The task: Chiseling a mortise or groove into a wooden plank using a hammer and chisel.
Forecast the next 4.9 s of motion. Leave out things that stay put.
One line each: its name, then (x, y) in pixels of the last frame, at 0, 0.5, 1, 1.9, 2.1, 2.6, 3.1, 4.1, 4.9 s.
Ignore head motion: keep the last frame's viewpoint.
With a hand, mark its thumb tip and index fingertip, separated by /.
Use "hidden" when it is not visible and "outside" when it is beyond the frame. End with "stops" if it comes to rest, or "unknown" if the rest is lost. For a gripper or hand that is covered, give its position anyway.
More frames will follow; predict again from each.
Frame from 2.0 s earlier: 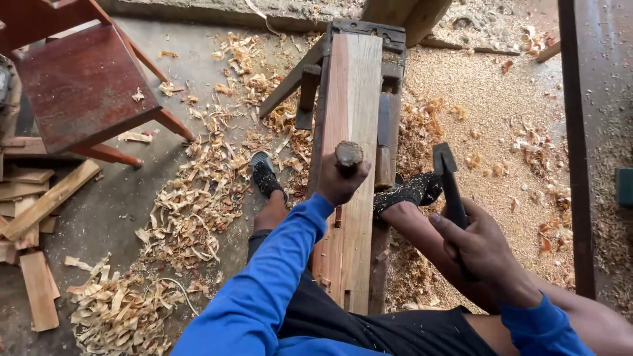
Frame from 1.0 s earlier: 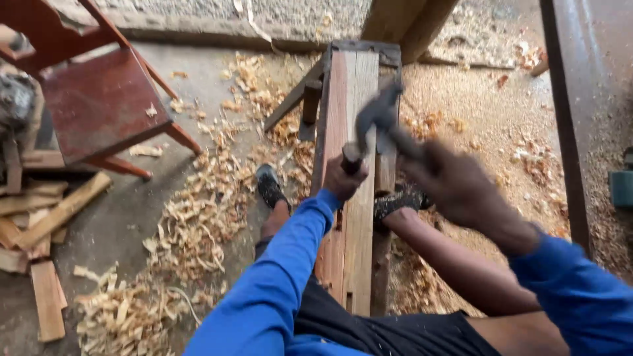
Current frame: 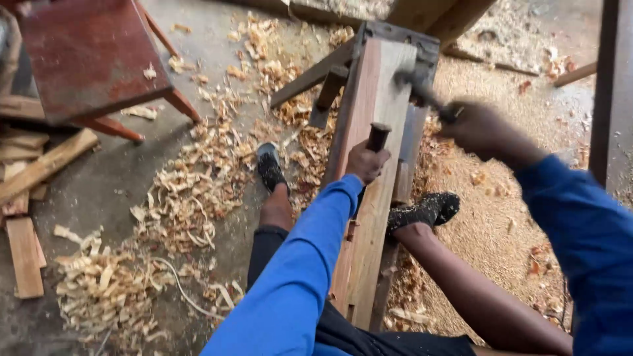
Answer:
claw hammer with black handle: (435, 103) (446, 87) (453, 77) (477, 284) (466, 296) (475, 334) (397, 339) outside outside
wooden-handled chisel: (368, 166) (371, 170) (372, 174) (384, 287) (378, 291) (368, 293) (365, 284) (367, 281) (357, 286)
left hand: (389, 151)/(385, 153) (392, 155)/(386, 161) (390, 161)/(384, 167) (387, 307)/(401, 301) (374, 314)/(395, 309) (381, 327)/(380, 312) (384, 303)/(383, 295) (377, 301)/(383, 292) (364, 309)/(369, 304)
right hand: (437, 136)/(446, 130) (447, 119)/(454, 112) (445, 107)/(453, 106) (453, 297)/(454, 294) (443, 308)/(445, 304) (453, 335)/(455, 322) (400, 355)/(413, 342) outside outside/(412, 349)

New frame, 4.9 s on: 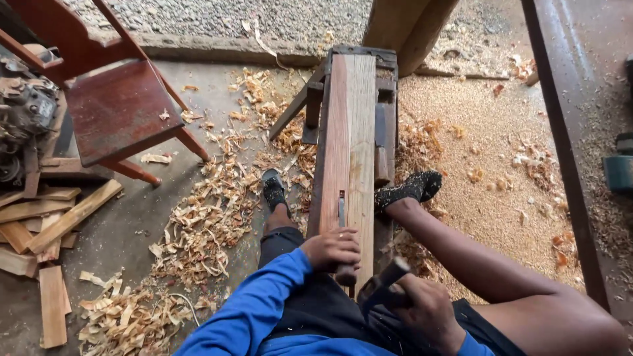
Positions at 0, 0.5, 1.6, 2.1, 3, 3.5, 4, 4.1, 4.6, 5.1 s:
claw hammer with black handle: (394, 295) (367, 285) (440, 246) (432, 229) (493, 222) (460, 210) (458, 211) (453, 208) (440, 203) (442, 203)
wooden-handled chisel: (344, 247) (342, 236) (354, 163) (359, 170) (348, 219) (341, 145) (330, 127) (335, 152) (311, 196) (321, 190)
left hand: (354, 268)/(358, 261) (349, 253)/(356, 250) (376, 154)/(367, 147) (378, 167)/(371, 158) (373, 206)/(360, 201) (358, 115)/(354, 120) (353, 110)/(344, 112) (362, 150)/(359, 142) (335, 205)/(334, 196) (346, 195)/(344, 187)
right hand: (392, 301)/(395, 281) (372, 294)/(385, 280) (426, 250)/(426, 250) (422, 236)/(420, 243) (471, 219)/(468, 208) (460, 207)/(452, 211) (458, 207)/(447, 214) (450, 205)/(441, 211) (438, 199)/(429, 206) (438, 200)/(427, 206)

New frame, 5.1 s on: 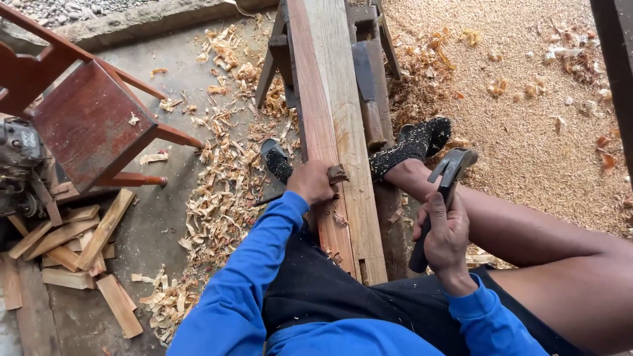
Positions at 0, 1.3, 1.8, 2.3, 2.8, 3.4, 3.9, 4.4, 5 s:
claw hammer with black handle: (443, 196) (433, 200) (421, 216) (431, 213) (416, 209) (415, 210) (407, 214) (432, 190) (429, 184)
wooden-handled chisel: (307, 186) (341, 231) (348, 233) (328, 218) (302, 187) (313, 190) (320, 179) (332, 183) (336, 186)
left hand: (335, 186)/(333, 175) (363, 233)/(353, 231) (370, 239)/(362, 237) (349, 226)/(350, 219) (322, 179)/(311, 175) (347, 190)/(320, 164) (353, 172)/(339, 171) (363, 175)/(344, 169) (368, 178)/(348, 168)
right hand: (436, 194)/(426, 198) (428, 201)/(418, 204) (418, 216)/(410, 217) (427, 214)/(419, 218) (415, 209)/(405, 212) (414, 210)/(403, 215) (405, 214)/(395, 217) (433, 198)/(420, 191) (432, 196)/(417, 180)

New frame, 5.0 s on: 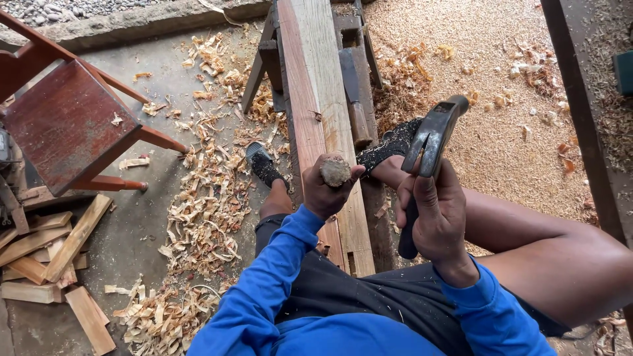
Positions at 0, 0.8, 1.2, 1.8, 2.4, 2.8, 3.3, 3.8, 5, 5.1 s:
claw hammer with black handle: (422, 170) (425, 171) (427, 173) (416, 249) (375, 201) (401, 200) (376, 173) (406, 193) (418, 198) (418, 195)
wooden-handled chisel: (332, 179) (323, 177) (320, 176) (334, 201) (329, 186) (330, 176) hidden hidden (294, 197) (306, 200)
left hand: (362, 172)/(344, 162) (352, 167)/(333, 162) (348, 165)/(329, 161) (356, 189)/(344, 181) (349, 185)/(340, 173) (346, 165)/(338, 158) unknown
right hand: (425, 179)/(411, 168) (425, 186)/(410, 169) (428, 190)/(411, 172) (403, 250)/(399, 219) (369, 215)/(386, 206) (397, 207)/(399, 209) (394, 152)/(400, 147) (405, 199)/(404, 201) (411, 195)/(406, 208) (412, 195)/(407, 208)

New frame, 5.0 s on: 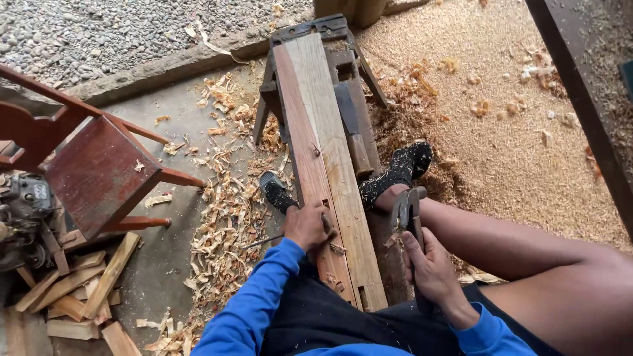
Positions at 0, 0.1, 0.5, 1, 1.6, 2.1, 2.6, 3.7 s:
claw hammer with black handle: (414, 235) (414, 233) (414, 236) (415, 237) (410, 237) (440, 238) (503, 204) (429, 236)
wooden-handled chisel: (294, 233) (306, 235) (252, 192) (298, 193) (318, 210) (323, 215) (327, 220) (320, 232)
left hand: (335, 236)/(328, 220) (334, 234)/(327, 225) (273, 167)/(249, 152) (293, 170)/(297, 164) (340, 198)/(332, 195) (345, 203)/(338, 202) (347, 210)/(339, 209) (357, 243)/(337, 221)
right hand: (406, 234)/(403, 245) (407, 234)/(404, 245) (406, 233)/(404, 246) (407, 232)/(403, 241) (401, 234)/(401, 247) (380, 248)/(384, 235) (344, 212)/(351, 195) (425, 224)/(419, 236)

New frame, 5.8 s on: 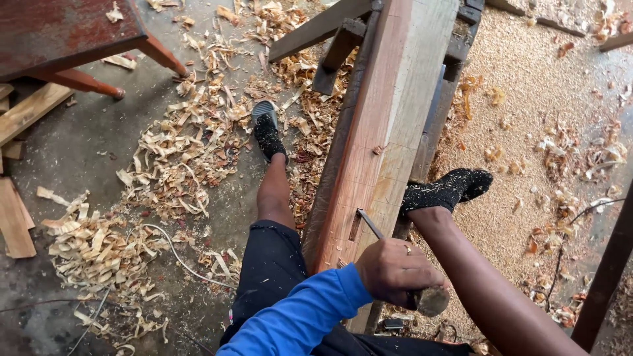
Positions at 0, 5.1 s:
wooden-handled chisel: (404, 267) (388, 263)
left hand: (427, 292)/(439, 284) (417, 285)/(412, 275)

